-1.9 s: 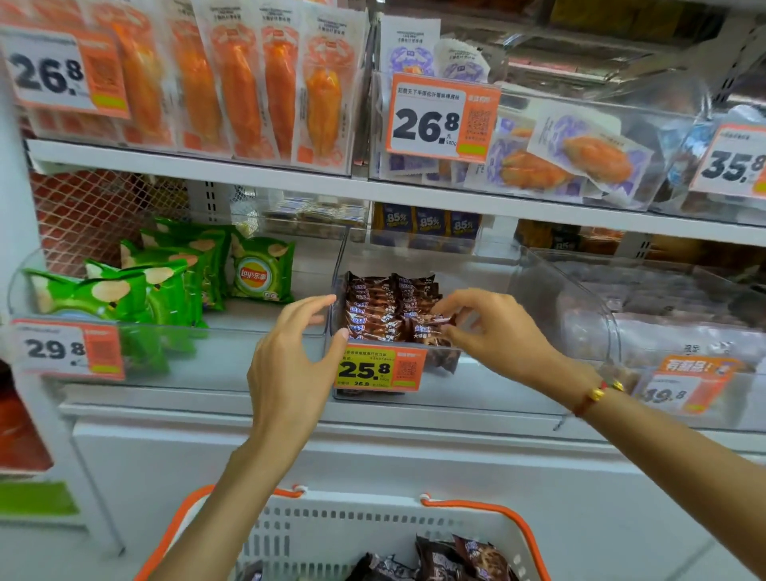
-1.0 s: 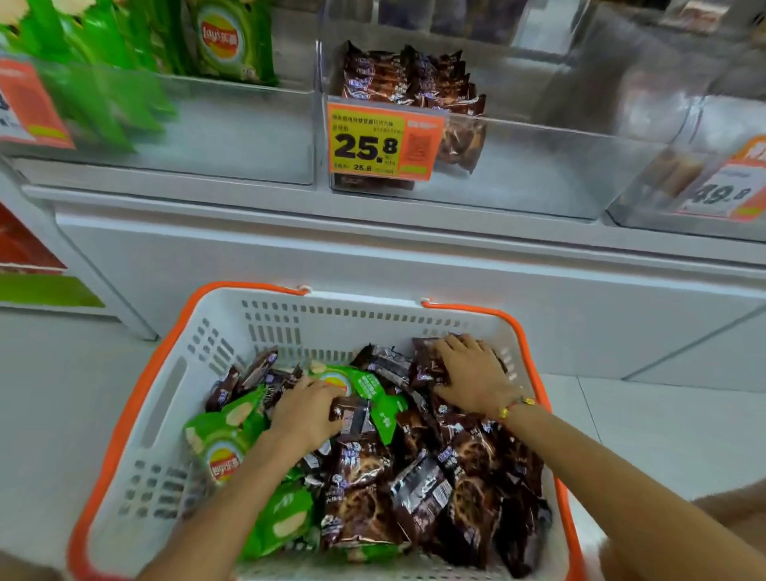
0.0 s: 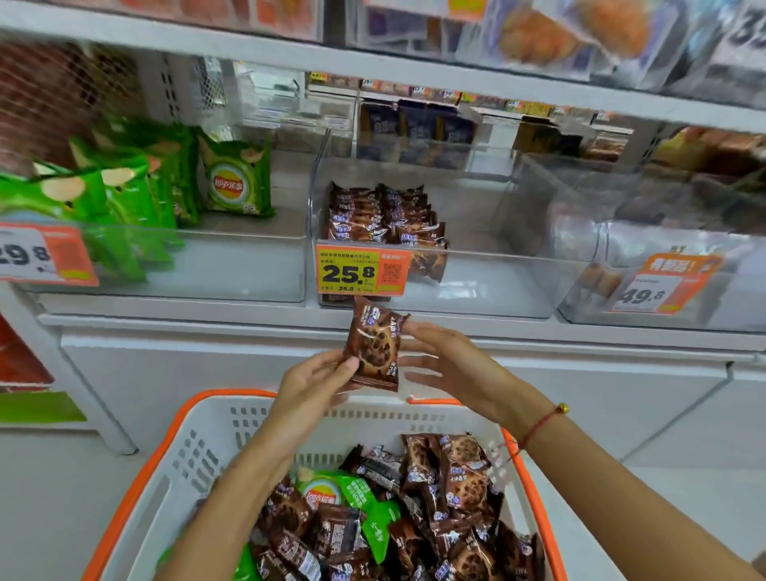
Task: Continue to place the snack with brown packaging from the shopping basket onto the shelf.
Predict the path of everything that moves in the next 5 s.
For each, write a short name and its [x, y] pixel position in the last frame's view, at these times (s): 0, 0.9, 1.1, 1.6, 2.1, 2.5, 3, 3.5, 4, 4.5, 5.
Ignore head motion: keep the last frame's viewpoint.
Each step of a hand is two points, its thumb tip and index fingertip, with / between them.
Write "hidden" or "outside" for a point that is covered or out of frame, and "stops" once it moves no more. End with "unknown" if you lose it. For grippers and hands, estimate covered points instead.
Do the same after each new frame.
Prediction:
brown cookie packet: [376, 345] [402, 271] [419, 226] [427, 232] [431, 253] [431, 259] stops
brown cookie packet: outside outside outside outside outside outside outside outside outside [379, 446] [383, 374]
left hand: [360, 362]/[361, 352] [383, 226]/[378, 222] [385, 198]/[378, 193] [338, 241]/[303, 203] [346, 248]/[308, 195] [348, 246]/[314, 194] [359, 293]/[354, 257] [366, 507]/[370, 485] outside [366, 445]/[370, 432] [384, 400]/[376, 381]
right hand: [401, 327]/[388, 332] [403, 264]/[390, 263] [422, 224]/[410, 225] [426, 238]/[428, 225] [420, 252]/[423, 233] [414, 253]/[410, 242] [445, 235]/[436, 225] [417, 492]/[406, 479] [423, 577]/[414, 547] [405, 480]/[380, 430] [393, 362]/[388, 383]

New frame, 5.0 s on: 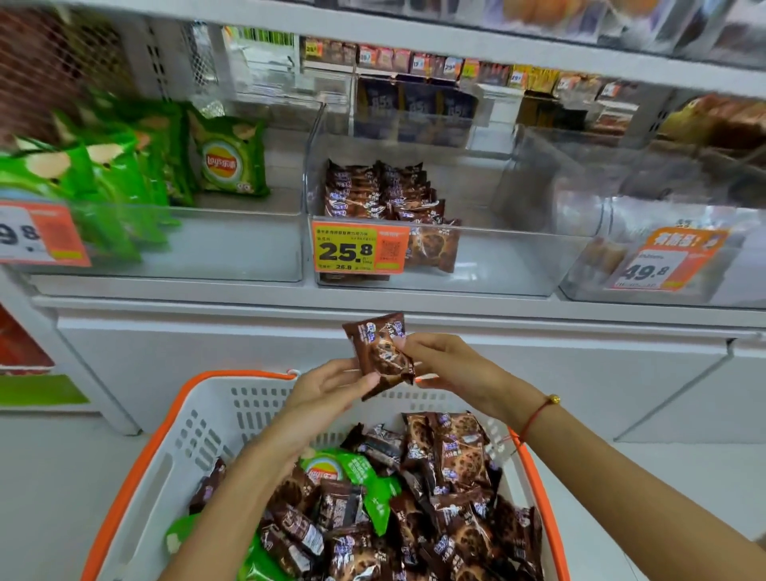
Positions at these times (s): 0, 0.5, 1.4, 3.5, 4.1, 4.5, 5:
brown cookie packet: [382, 352] [389, 248] [432, 241] [425, 251] stops
brown cookie packet: hidden hidden hidden hidden [384, 487] [399, 350] [434, 192]
left hand: [383, 378]/[375, 360] [378, 299]/[362, 271] [412, 228]/[411, 227] [365, 560]/[368, 525] [376, 443]/[381, 450] [383, 335]/[384, 319] [413, 190]/[418, 174]
right hand: [392, 340]/[387, 362] [408, 256]/[410, 237] [426, 235]/[418, 230] [400, 532]/[395, 516] [390, 486]/[387, 481] [401, 332]/[388, 323] [458, 183]/[460, 166]

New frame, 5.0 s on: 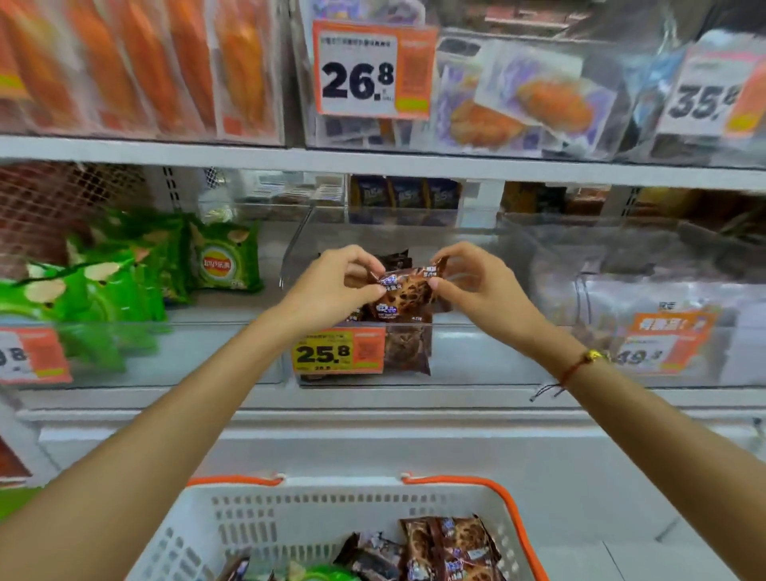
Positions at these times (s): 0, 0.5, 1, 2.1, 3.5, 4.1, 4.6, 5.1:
brown cookie packet: [402, 295] [410, 337] [409, 342] [406, 354] stops
brown cookie packet: hidden hidden hidden hidden [341, 576] [351, 485] [381, 347] [456, 251]
left hand: [386, 290]/[388, 277] [398, 315]/[390, 324] [377, 311]/[391, 309] [378, 328]/[395, 311] [316, 530]/[327, 518] [334, 471]/[346, 470] [312, 352]/[310, 338] [298, 249]/[287, 230]
right hand: [428, 281]/[430, 266] [422, 307]/[427, 318] [414, 317]/[417, 314] [432, 327]/[426, 320] [364, 554]/[366, 555] [380, 435]/[377, 434] [379, 349]/[384, 332] [450, 244]/[458, 233]

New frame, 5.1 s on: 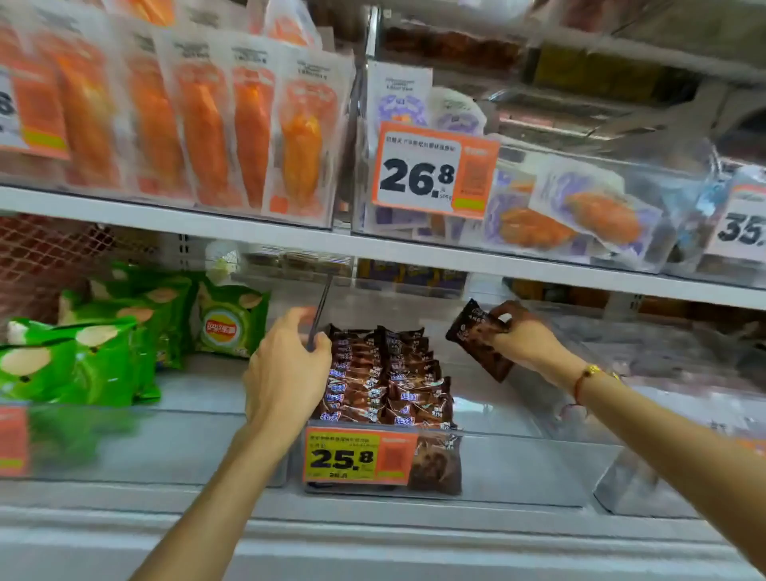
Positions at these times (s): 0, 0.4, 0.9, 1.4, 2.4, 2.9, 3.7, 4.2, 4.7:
brown cookie packet: [482, 339] [456, 357] [446, 351] stops
brown cookie packet: hidden hidden hidden hidden hidden hidden outside [455, 450] [479, 360]
left hand: [322, 329]/[311, 306] [320, 328]/[318, 308] [324, 328]/[318, 308] [322, 328]/[315, 307] outside outside outside [391, 423]/[381, 400] [338, 363]/[315, 323]
right hand: [478, 332]/[485, 320] [443, 355]/[445, 341] [438, 343]/[439, 331] [439, 348]/[435, 334] outside outside outside [445, 437]/[446, 428] [461, 358]/[471, 341]

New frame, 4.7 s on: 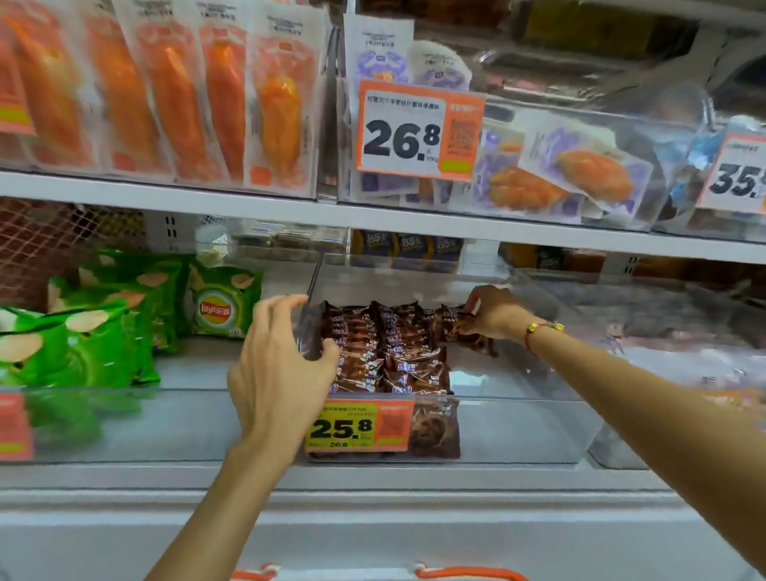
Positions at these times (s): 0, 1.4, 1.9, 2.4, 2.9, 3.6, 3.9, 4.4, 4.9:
brown cookie packet: [474, 329] [451, 327] stops
brown cookie packet: hidden hidden hidden hidden hidden outside outside [422, 386] [473, 336]
left hand: [332, 336]/[308, 298] [336, 339]/[306, 301] [344, 381]/[327, 346] outside outside outside [351, 552]/[348, 559] [384, 336]/[364, 330] [326, 337]/[302, 299]
right hand: [456, 328]/[466, 311] [454, 339]/[447, 325] [466, 404]/[448, 400] outside outside outside [366, 538]/[370, 558] [418, 363]/[407, 354] [464, 336]/[476, 323]

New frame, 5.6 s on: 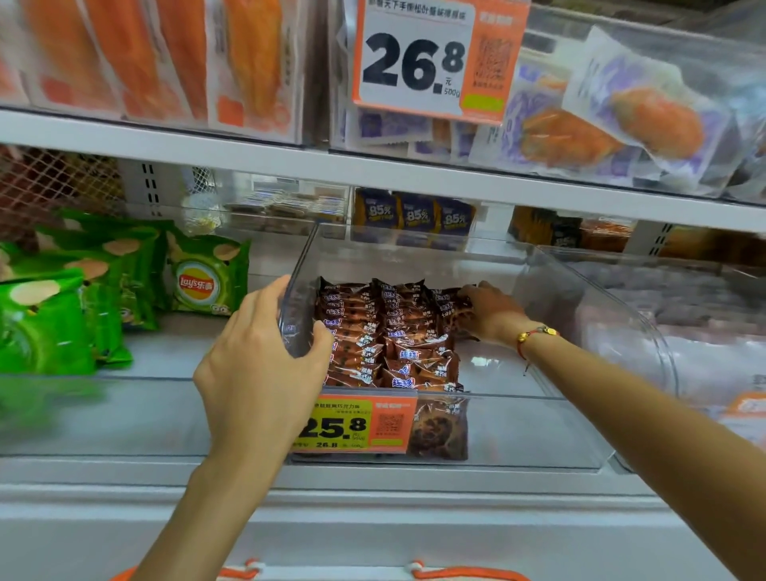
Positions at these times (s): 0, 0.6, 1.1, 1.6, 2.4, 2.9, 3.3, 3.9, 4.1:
brown cookie packet: outside outside outside outside outside outside outside [501, 295] [495, 321]
left hand: [317, 321]/[287, 277] [323, 318]/[286, 274] [333, 522]/[326, 474] outside outside outside outside/[382, 580] [305, 327]/[299, 279] [295, 329]/[289, 281]
right hand: [455, 318]/[456, 291] [478, 341]/[469, 313] outside outside outside outside/[408, 575] outside/[396, 534] [484, 296]/[485, 283] [485, 326]/[481, 300]

